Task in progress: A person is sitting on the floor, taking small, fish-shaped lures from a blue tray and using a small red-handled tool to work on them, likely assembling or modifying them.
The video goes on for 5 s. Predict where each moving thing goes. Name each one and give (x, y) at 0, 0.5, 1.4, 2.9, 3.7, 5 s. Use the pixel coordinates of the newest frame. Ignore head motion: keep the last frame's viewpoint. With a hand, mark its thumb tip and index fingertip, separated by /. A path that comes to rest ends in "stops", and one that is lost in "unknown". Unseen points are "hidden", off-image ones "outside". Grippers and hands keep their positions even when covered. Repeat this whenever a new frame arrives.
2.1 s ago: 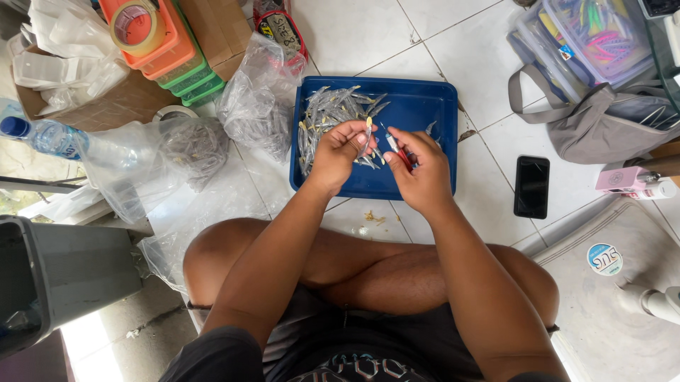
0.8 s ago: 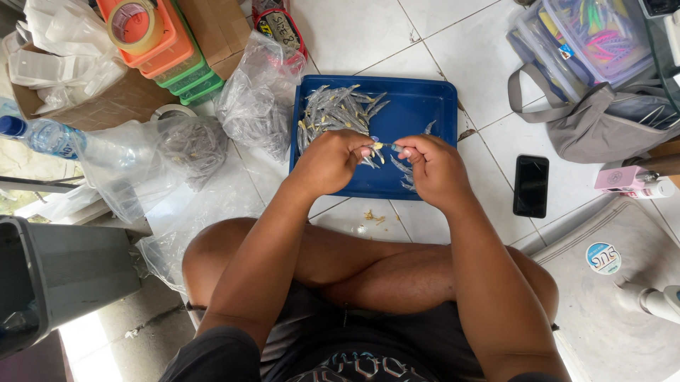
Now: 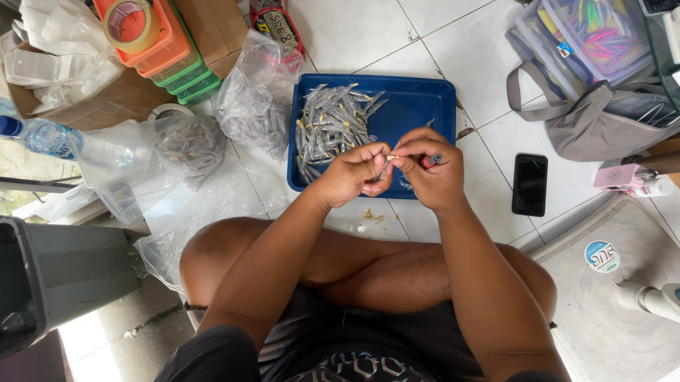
red-handled tool: (432, 160) (425, 156) (414, 173) (372, 192) (411, 159) (418, 149)
silver fish-shaped lure: (384, 164) (389, 155) (383, 143) (355, 137) (363, 145) hidden
left hand: (386, 154)/(390, 168) (397, 158)/(398, 150) (372, 135)/(377, 134) (368, 141)/(369, 127) (372, 147)/(381, 140) (316, 164)/(315, 167)
right hand: (393, 159)/(395, 152) (405, 141)/(407, 143) (402, 156)/(392, 157) (360, 194)/(363, 192) (401, 137)/(388, 127) (410, 156)/(411, 147)

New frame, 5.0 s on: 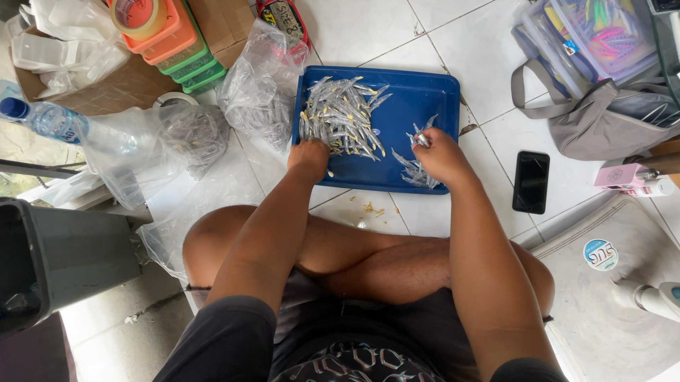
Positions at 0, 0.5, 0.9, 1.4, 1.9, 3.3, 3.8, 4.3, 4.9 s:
red-handled tool: (423, 141) (407, 150) (401, 138) (408, 139) (409, 145) (430, 136) (425, 141) (412, 157) (428, 142)
silver fish-shaped lure: hidden (337, 163) (363, 126) (380, 130) (383, 133) (372, 140) (393, 157) (385, 135) (362, 111)
left hand: (321, 155)/(319, 158) (328, 161)/(329, 165) (359, 124)/(366, 122) (381, 134)/(384, 127) (383, 135)/(384, 125) (367, 125)/(383, 132) (394, 154)/(401, 148) (381, 130)/(384, 129) (361, 117)/(362, 109)
right hand: (415, 148)/(416, 140) (406, 157)/(401, 148) (402, 145)/(395, 130) (407, 136)/(403, 124) (404, 139)/(399, 127) (398, 138)/(402, 128) (402, 130)/(407, 142) (399, 143)/(395, 148) (406, 138)/(400, 152)

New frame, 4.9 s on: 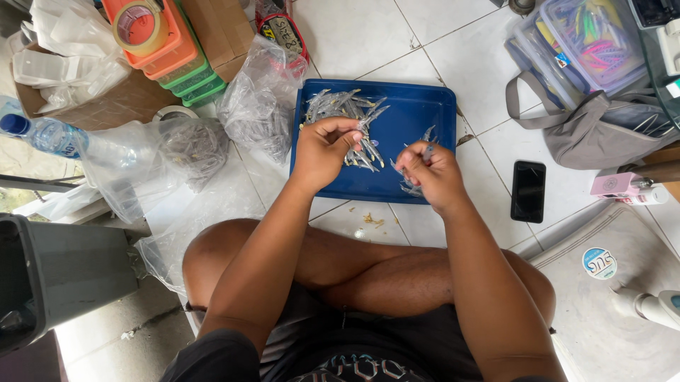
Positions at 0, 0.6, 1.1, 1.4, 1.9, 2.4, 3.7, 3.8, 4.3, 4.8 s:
red-handled tool: (426, 156) (377, 191) (375, 201) (382, 197) (410, 158) (460, 142) (396, 152) (395, 158) (400, 167) (395, 168)
silver fish-shaped lure: (361, 126) (361, 144) (369, 155) (369, 155) (371, 155) hidden hidden hidden hidden hidden
silver fish-shaped lure: hidden hidden hidden hidden hidden hidden (351, 127) (355, 129) (373, 156) (373, 155)
left hand: (360, 132)/(361, 125) (370, 145)/(380, 137) (377, 156)/(386, 150) (377, 156)/(385, 150) (379, 159)/(388, 150) (323, 114)/(323, 112) (348, 133)/(354, 130) (353, 136)/(361, 129) (369, 164)/(373, 148) (370, 163)/(375, 148)
right hand: (404, 152)/(399, 167) (365, 213)/(375, 207) (375, 215)/(373, 216) (383, 213)/(380, 211) (395, 151)/(386, 142) (440, 146)/(440, 139) (400, 149)/(387, 144) (398, 156)/(387, 147) (391, 163)/(388, 149) (390, 164)/(384, 152)

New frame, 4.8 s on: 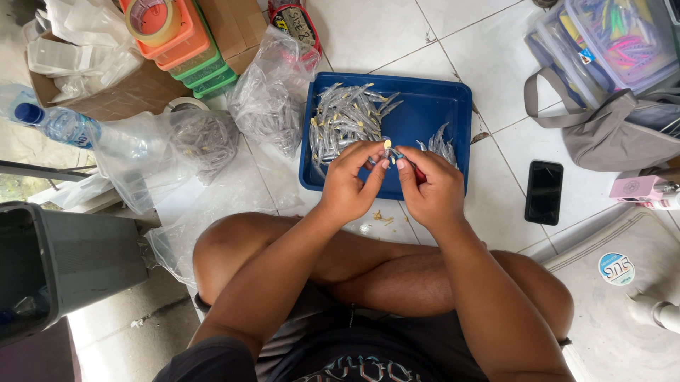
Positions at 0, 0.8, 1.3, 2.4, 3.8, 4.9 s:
red-handled tool: (409, 166) (398, 159) (430, 177) (420, 177) (445, 166) (445, 163)
silver fish-shaped lure: (387, 152) (376, 151) (387, 188) (387, 152) (391, 154) (361, 133)
left hand: (383, 160)/(390, 144) (366, 146)/(382, 150) (390, 177)/(397, 190) (377, 140)/(381, 143) (384, 152)/(385, 146) (363, 137)/(360, 130)
right hand: (405, 161)/(399, 148) (410, 155)/(399, 177) (394, 182)/(398, 180) (411, 157)/(404, 158) (401, 157)/(409, 160) (404, 168)/(415, 166)

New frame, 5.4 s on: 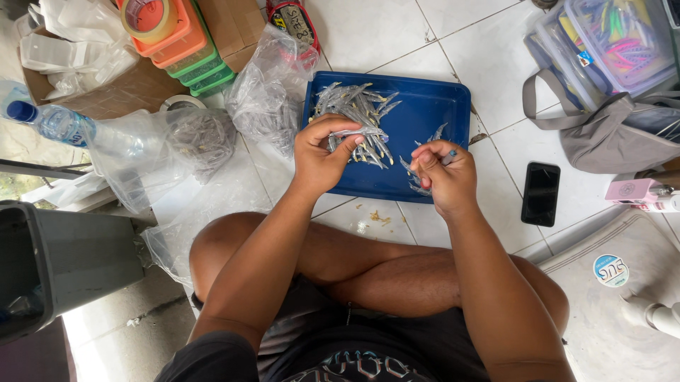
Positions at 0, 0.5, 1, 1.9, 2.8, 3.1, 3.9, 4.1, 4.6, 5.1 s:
red-handled tool: (446, 159) (440, 162) (384, 192) (441, 151) (436, 152) (432, 150) (426, 169) stops
silver fish-shaped lure: hidden hidden hidden hidden hidden hidden (379, 166) (381, 162) (385, 154) (390, 156)
left hand: (365, 135)/(362, 126) (373, 140)/(370, 132) (371, 140)/(368, 132) (342, 144)/(336, 142) (320, 168)/(320, 173) (322, 162)/(314, 159) (377, 163)/(397, 150) (380, 167)/(395, 149) (389, 170)/(393, 144) (397, 171)/(399, 147)
right hand: (419, 149)/(415, 155) (430, 144)/(426, 159) (377, 207)/(380, 202) (432, 158)/(428, 156) (424, 158)/(425, 152) (422, 157)/(425, 150) (421, 165)/(416, 144) (416, 165)/(416, 152) (413, 163)/(412, 150) (420, 161)/(417, 149)

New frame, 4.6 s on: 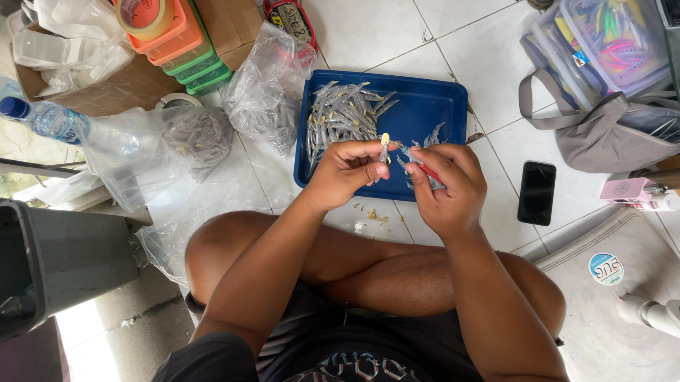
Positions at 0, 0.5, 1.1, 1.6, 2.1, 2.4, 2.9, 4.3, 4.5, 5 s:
red-handled tool: (424, 167) (426, 165) (426, 163) (458, 178) (447, 178) (439, 164) (465, 160) (463, 161) (504, 155) (484, 153)
silver fish-shaped lure: (384, 152) (389, 153) (374, 165) (385, 177) (405, 195) (402, 165) (344, 117) (408, 163) (393, 150) (368, 125)
left hand: (388, 168)/(392, 142) (396, 169)/(398, 145) (367, 160)/(363, 178) (384, 169)/(397, 184) (404, 190)/(415, 200) (401, 170)/(405, 158) (341, 117)/(343, 116) (399, 164)/(403, 158) (383, 152)/(389, 147) (361, 130)/(366, 123)
right hand: (412, 161)/(412, 147) (419, 159)/(417, 147) (419, 157)/(407, 154) (415, 173)/(422, 167) (419, 173)/(417, 176) (418, 158)/(409, 163) (451, 160)/(447, 163) (446, 142)/(433, 151) (495, 128)/(479, 146) (447, 152)/(453, 150)

